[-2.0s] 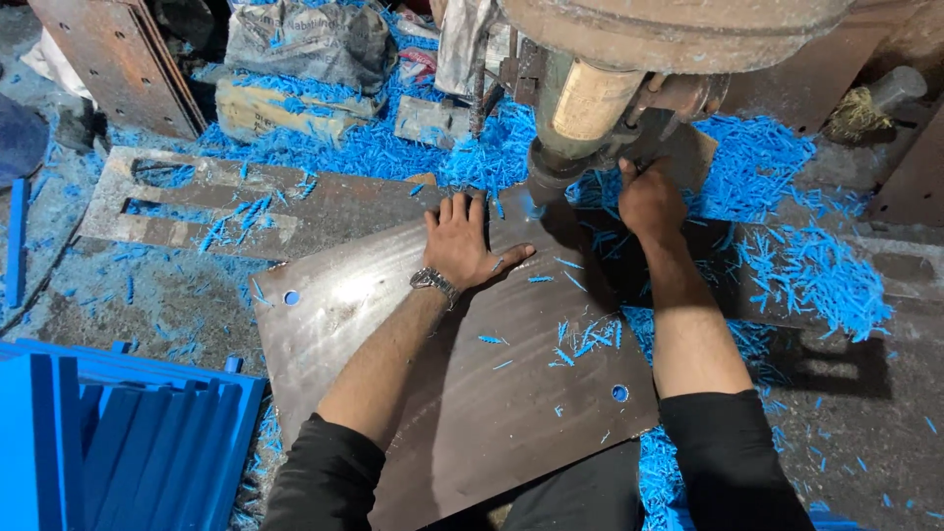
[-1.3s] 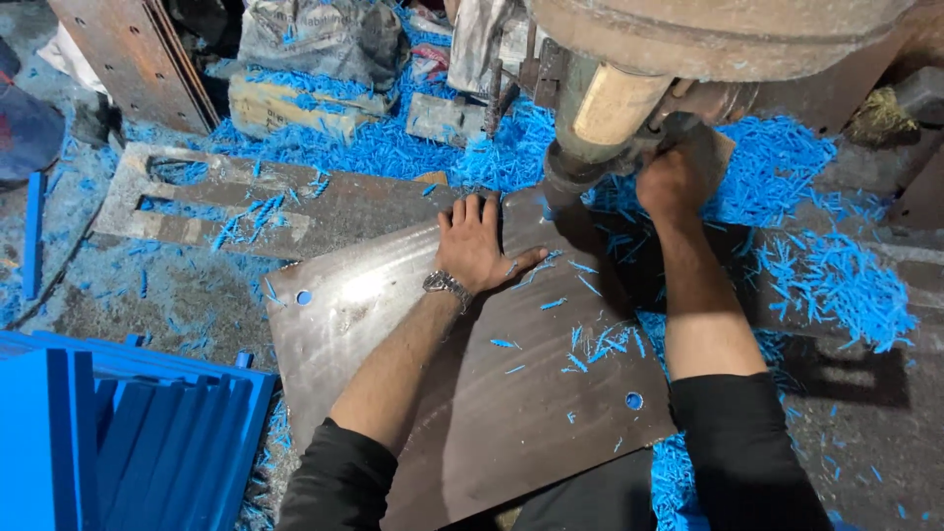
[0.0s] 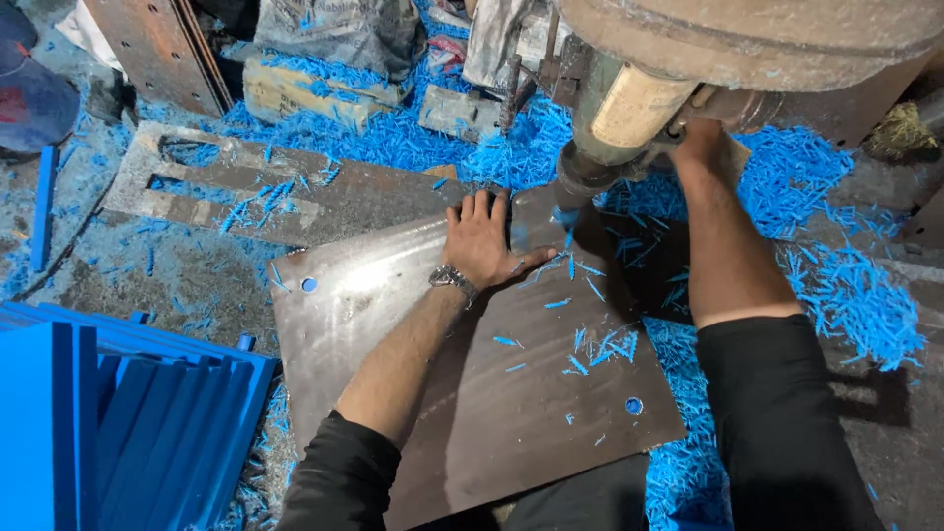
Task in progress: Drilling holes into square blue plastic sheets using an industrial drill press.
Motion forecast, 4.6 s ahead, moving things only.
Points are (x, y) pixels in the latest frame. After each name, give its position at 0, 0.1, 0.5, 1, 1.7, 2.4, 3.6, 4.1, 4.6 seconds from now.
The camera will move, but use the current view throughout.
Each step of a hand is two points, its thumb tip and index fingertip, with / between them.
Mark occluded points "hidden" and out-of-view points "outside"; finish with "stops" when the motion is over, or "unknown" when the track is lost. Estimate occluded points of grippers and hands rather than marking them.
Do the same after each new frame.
square brown metal template plate over a blue sheet: (478, 354) (477, 353) (479, 355) (479, 355) (482, 360) (476, 361) (471, 388) (473, 412) (437, 382)
drill press feed lever: (693, 115) (695, 113) (694, 109) (693, 107) (704, 139) (726, 201) stops
left hand: (552, 255)/(506, 188) (552, 254)/(505, 187) (551, 256)/(502, 192) (550, 262)/(501, 197) (550, 256)/(499, 192) (555, 260)/(502, 192) outside outside/(431, 519) (323, 499)/(306, 447)
right hand: (680, 119)/(685, 132) (675, 117)/(680, 131) (671, 117)/(684, 111) (682, 84)/(700, 65) (698, 123)/(705, 131) outside (697, 323)/(696, 311) (591, 269)/(610, 233) (596, 288)/(627, 273)

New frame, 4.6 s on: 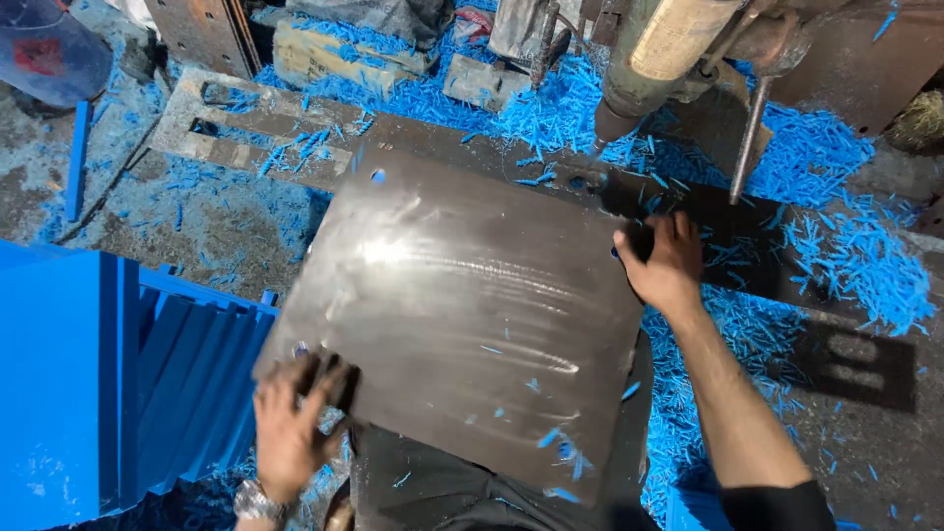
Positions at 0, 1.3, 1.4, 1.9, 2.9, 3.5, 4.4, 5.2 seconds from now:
square brown metal template plate over a blue sheet: (465, 317) (417, 319) (418, 318) (437, 337) (503, 321) stops
left hand: (354, 417)/(343, 364) (301, 306)/(269, 296) (300, 313)/(272, 298) (328, 304)/(309, 285) (398, 272)/(373, 246) (400, 272)/(373, 242) (399, 271)/(376, 238) (404, 265)/(376, 235)
right hand: (618, 240)/(649, 227) (623, 215)/(641, 202) (715, 231)/(747, 210) (593, 422)/(607, 370) (637, 499)/(631, 445) (648, 497)/(633, 448) (658, 485)/(631, 448) (622, 497)/(627, 445)

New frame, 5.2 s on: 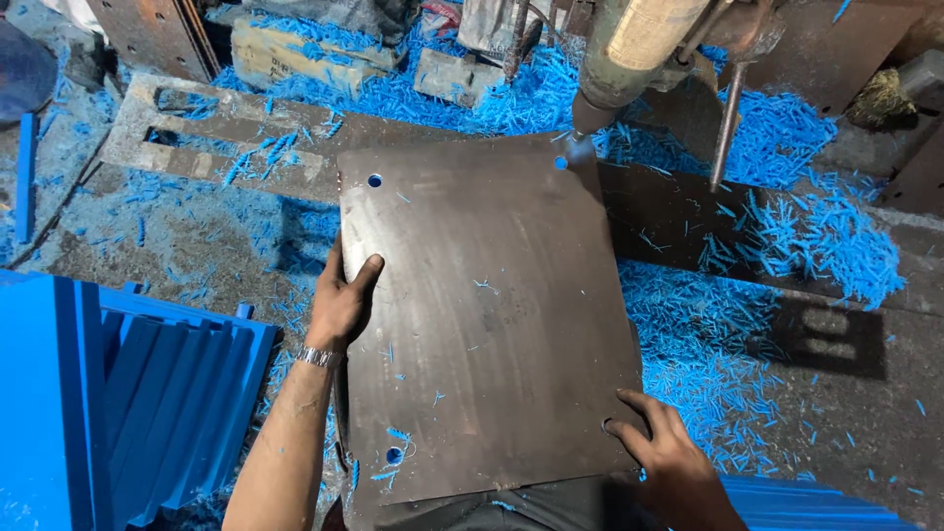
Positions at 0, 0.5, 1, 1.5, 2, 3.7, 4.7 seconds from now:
drill press feed lever: (727, 127) (727, 127) (727, 127) (727, 127) (727, 127) hidden (757, 151)
left hand: (378, 264)/(347, 235) (375, 268)/(347, 237) (392, 254)/(365, 226) (378, 283)/(351, 253) (375, 274)/(349, 243) (538, 186)/(491, 131) (533, 187)/(488, 131)
right hand: (610, 483)/(612, 431) (634, 467)/(614, 430) (632, 466)/(624, 418) (644, 495)/(617, 447) (613, 481)/(616, 435) unknown

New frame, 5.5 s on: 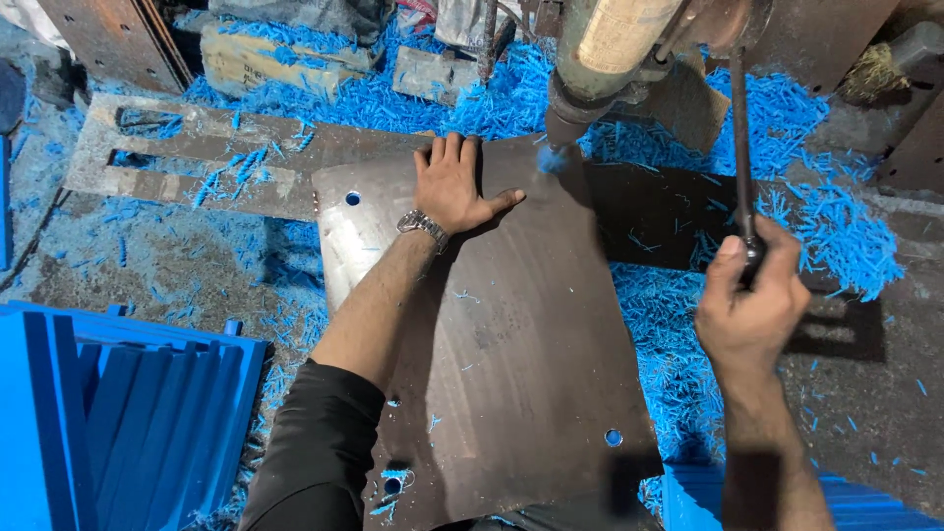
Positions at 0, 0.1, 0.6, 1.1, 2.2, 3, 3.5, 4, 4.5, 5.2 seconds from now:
drill press feed lever: (742, 155) (741, 151) (733, 149) (723, 156) (707, 152) (697, 144) (689, 136) (687, 125) (688, 115) (686, 107)
right hand: (734, 245)/(755, 222) (729, 247)/(753, 224) (719, 244)/(742, 222) (703, 241)/(722, 225) (673, 229)/(695, 224) (659, 215)/(682, 213) (650, 197)/(673, 192) (645, 185)/(666, 181) (648, 160)/(668, 161) (643, 148)/(670, 142)

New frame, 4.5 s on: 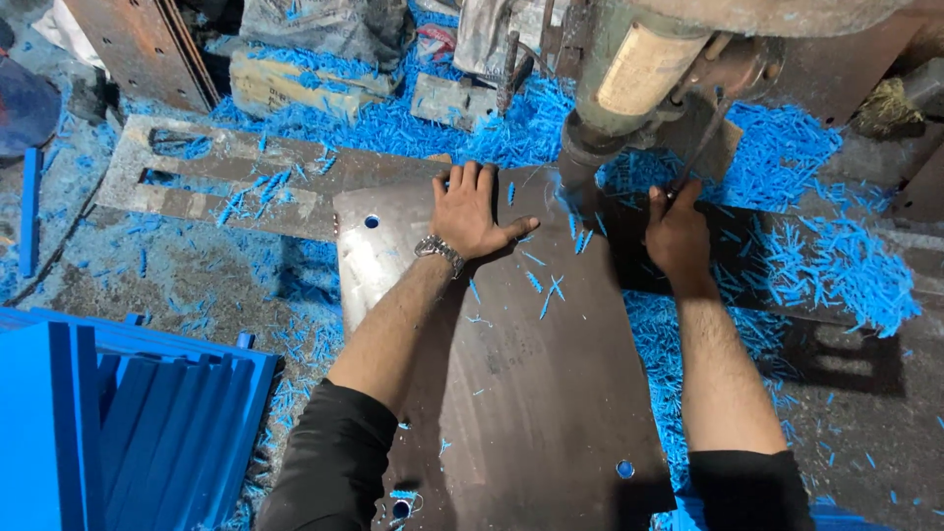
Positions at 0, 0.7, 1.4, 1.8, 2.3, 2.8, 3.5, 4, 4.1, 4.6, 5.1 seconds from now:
drill press feed lever: (699, 148) (698, 139) (693, 123) (690, 115) (690, 99) (684, 104) (694, 124) (732, 178) stops
left hand: (537, 227)/(492, 174) (535, 230)/(490, 178) (537, 228)/(492, 179) (535, 228)/(490, 179) (534, 227)/(487, 172) (529, 229)/(487, 173) (530, 229)/(484, 170) (532, 234)/(484, 177) (532, 234)/(483, 177) (405, 200)/(386, 190) (358, 238)/(323, 232)
right hand: (660, 191)/(679, 192) (655, 179)/(682, 174) (659, 151)/(700, 142) (664, 137)/(707, 118) (666, 126)/(693, 102) (664, 108)/(669, 122) (658, 167)/(681, 154) unknown

